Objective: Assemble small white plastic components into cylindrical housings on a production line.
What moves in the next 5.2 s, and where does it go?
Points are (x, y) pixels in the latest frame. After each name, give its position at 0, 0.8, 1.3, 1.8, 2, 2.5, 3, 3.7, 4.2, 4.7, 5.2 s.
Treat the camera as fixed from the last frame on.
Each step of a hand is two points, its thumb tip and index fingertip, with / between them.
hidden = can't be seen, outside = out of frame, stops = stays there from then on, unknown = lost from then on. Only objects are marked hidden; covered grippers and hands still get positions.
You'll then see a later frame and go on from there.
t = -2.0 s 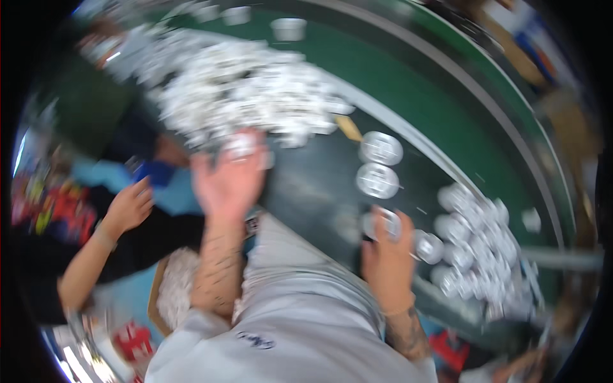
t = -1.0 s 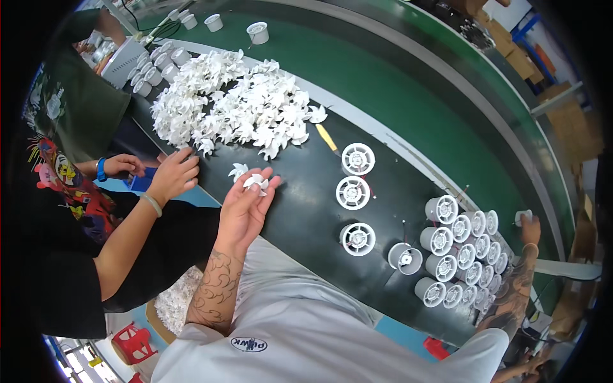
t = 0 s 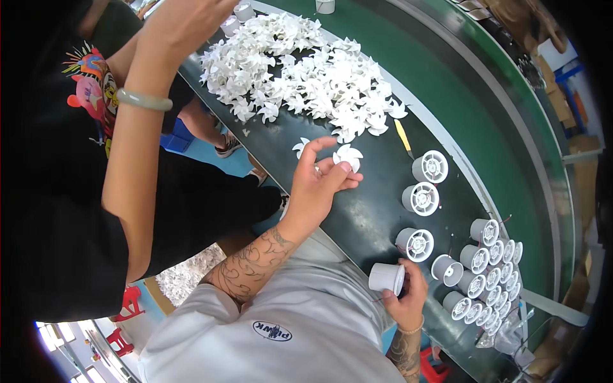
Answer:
white cylindrical housing: (387, 279) (434, 280) (447, 280) (442, 289) (439, 295) (482, 207) (457, 174) stops
white cylindrical housing: (485, 231) (485, 231) (485, 231) (485, 231) (485, 231) (482, 231) (480, 232) (442, 294) (416, 273) (425, 273) (416, 270)
white plastic fan blade: (348, 158) (389, 189) (424, 284) (417, 294) hidden hidden hidden hidden hidden hidden hidden
white plastic fan blade: (301, 147) (301, 147) (301, 147) (301, 147) (301, 147) (301, 147) (301, 147) (323, 155) (349, 175) (391, 215) (411, 282)
left hand: (344, 165)/(345, 148) (384, 196)/(393, 185) (414, 287)/(429, 279) (408, 290)/(407, 282) (406, 290)/(397, 281) (421, 256)/(451, 221) (411, 225)/(439, 185) (323, 166)/(324, 152) (339, 163)/(356, 167) (381, 212)/(393, 205) (396, 277)/(412, 271)
right hand: (383, 290)/(401, 263) (452, 278)/(431, 254) (461, 267)/(436, 248) (455, 276)/(429, 251) (450, 288)/(432, 259) (468, 212)/(483, 188) (474, 238)/(490, 213) (469, 298)/(456, 266) (434, 272)/(422, 259) (450, 259)/(427, 248) (440, 255)/(414, 245)

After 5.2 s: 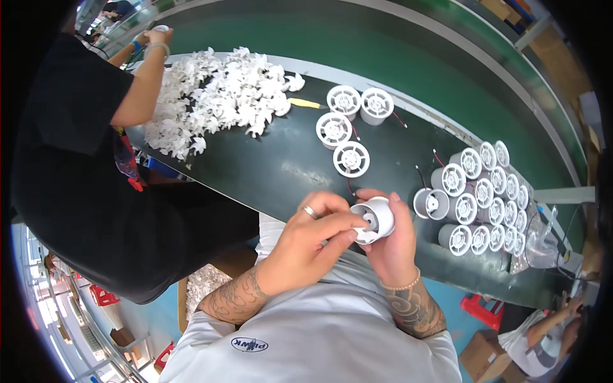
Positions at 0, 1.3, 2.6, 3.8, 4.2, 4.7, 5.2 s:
white cylindrical housing: (373, 219) (355, 260) (390, 164) stops
white cylindrical housing: (431, 203) (431, 203) (425, 205) (394, 234) (385, 237) (384, 241) (352, 263)
white plastic fan blade: hidden hidden (264, 142) (370, 245) (375, 249) (372, 255) hidden
left hand: (348, 233)/(361, 221) (342, 263)/(336, 249) (271, 142)/(263, 136) (360, 248)/(372, 236) (365, 253)/(372, 243) (366, 258)/(353, 252) (342, 276)/(352, 254)
right hand: (397, 193)/(363, 195) (376, 237)/(355, 239) (418, 221)/(441, 195) (426, 224)/(392, 205) (412, 219)/(376, 210) (403, 228)/(375, 209) (364, 250)/(352, 246)

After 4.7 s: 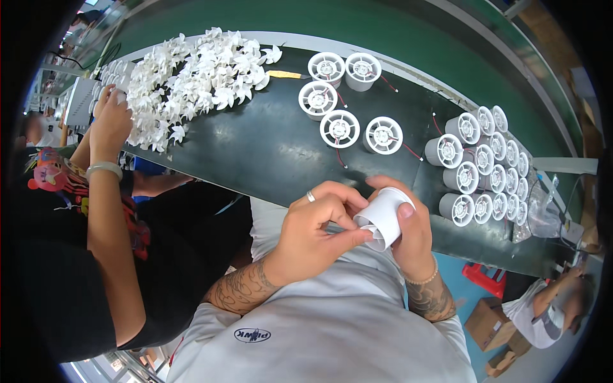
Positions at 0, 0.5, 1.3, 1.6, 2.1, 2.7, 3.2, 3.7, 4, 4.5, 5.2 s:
white cylindrical housing: (383, 218) (351, 242) (377, 216) (377, 161) stops
white cylindrical housing: (444, 150) (444, 150) (444, 150) (444, 150) (445, 150) (390, 230) (391, 221) (397, 229) (388, 227) (366, 252) (366, 254)
white plastic fan blade: hidden hidden hidden hidden (230, 121) (252, 149) (325, 166) (362, 185) (366, 235) (364, 246) hidden
left hand: (365, 236)/(351, 231) (340, 256)/(350, 232) (301, 184)/(302, 173) (240, 99)/(232, 84) (230, 128)/(222, 115) (254, 152)/(250, 130) (314, 176)/(328, 161) (355, 189)/(365, 179) (360, 237)/(365, 226) (358, 247)/(362, 238) (350, 254)/(333, 244)
right hand: (403, 201)/(371, 181) (362, 226)/(348, 223) (376, 217)/(381, 189) (407, 196)/(422, 161) (417, 155)/(437, 132) (373, 230)/(386, 197) (390, 215)/(393, 196) (267, 90)/(271, 87) (246, 76)/(248, 75) (260, 109)/(271, 110) (379, 238)/(366, 223)

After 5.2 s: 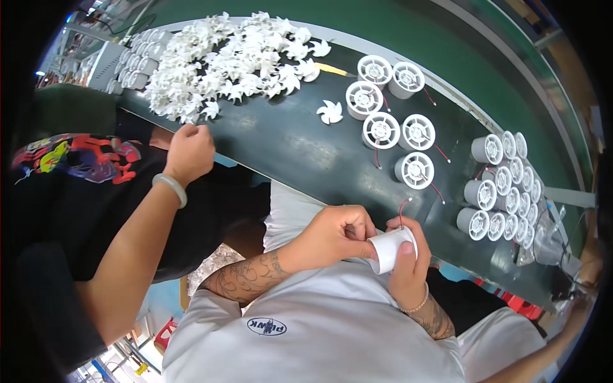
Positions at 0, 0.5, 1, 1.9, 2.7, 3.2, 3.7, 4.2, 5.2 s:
white cylindrical housing: (393, 251) (382, 245) (429, 216) (434, 156) stops
white cylindrical housing: (473, 222) (473, 222) (473, 222) (454, 225) (423, 217) (415, 225) (417, 227) (410, 232) (410, 234)
white plastic fan blade: (330, 112) (330, 112) (330, 112) (308, 126) (417, 232) (413, 234) (412, 234) hidden hidden
left hand: (373, 252)/(358, 240) (365, 255)/(378, 226) (341, 179)/(345, 158) (308, 126)/(308, 117) (407, 238)/(417, 224) (397, 237)/(406, 223) (399, 240)/(385, 231) (391, 239)/(385, 233) (391, 247)/(397, 224)
right hand: (405, 238)/(392, 224) (401, 223)/(377, 224) (416, 228)/(435, 196) (439, 236)/(459, 225) (451, 203)/(423, 179) (441, 206)/(408, 188) (440, 214)/(412, 190) (424, 237)/(416, 202) (429, 224)/(411, 200)

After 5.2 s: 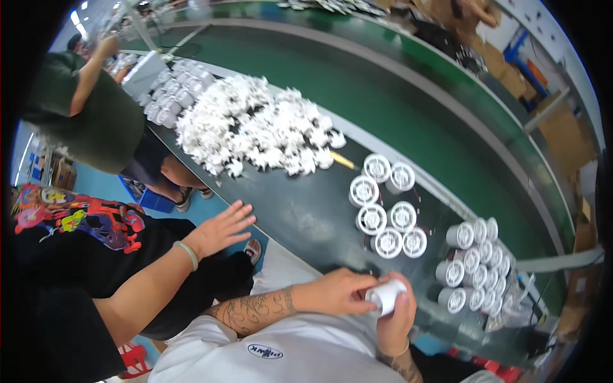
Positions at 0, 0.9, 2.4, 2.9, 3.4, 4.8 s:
white cylindrical housing: (386, 298) (384, 274) (300, 181) (313, 185) (313, 208) (417, 226)
white plastic fan blade: hidden (384, 276) (300, 174) hidden hidden hidden
left hand: (370, 308)/(377, 290) (372, 289)/(369, 268) (306, 208)/(288, 168) (331, 209)/(316, 175) (318, 226)/(312, 191) (276, 173)/(274, 167)
right hand: (403, 291)/(390, 272) (405, 262)/(377, 258) (345, 153)/(306, 149) (352, 165)/(323, 154) (322, 206)/(328, 177) (460, 236)/(471, 213)

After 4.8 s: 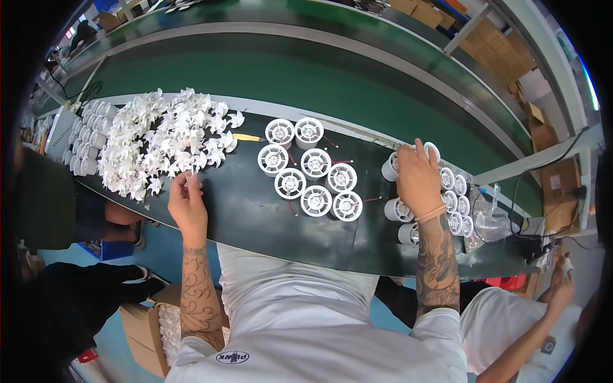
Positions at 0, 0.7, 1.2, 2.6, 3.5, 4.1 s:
white cylindrical housing: (393, 167) (382, 178) (343, 220) (392, 189) (365, 163) (365, 163)
white cylindrical housing: (411, 156) (411, 156) (411, 156) (411, 156) (408, 151) (335, 216)
white plastic fan blade: (189, 182) (271, 207) (337, 233) hidden hidden hidden
white plastic fan blade: hidden hidden hidden hidden (225, 188) (274, 214)
left hand: (194, 177)/(191, 172) (269, 212)/(269, 198) (328, 237)/(328, 227) (239, 177)/(232, 165) (234, 190)/(230, 177) (280, 222)/(273, 209)
right hand: (400, 173)/(402, 147) (409, 167)/(382, 146) (370, 200)/(338, 184) (389, 194)/(397, 166) (413, 159)/(416, 130) (370, 194)/(335, 189)

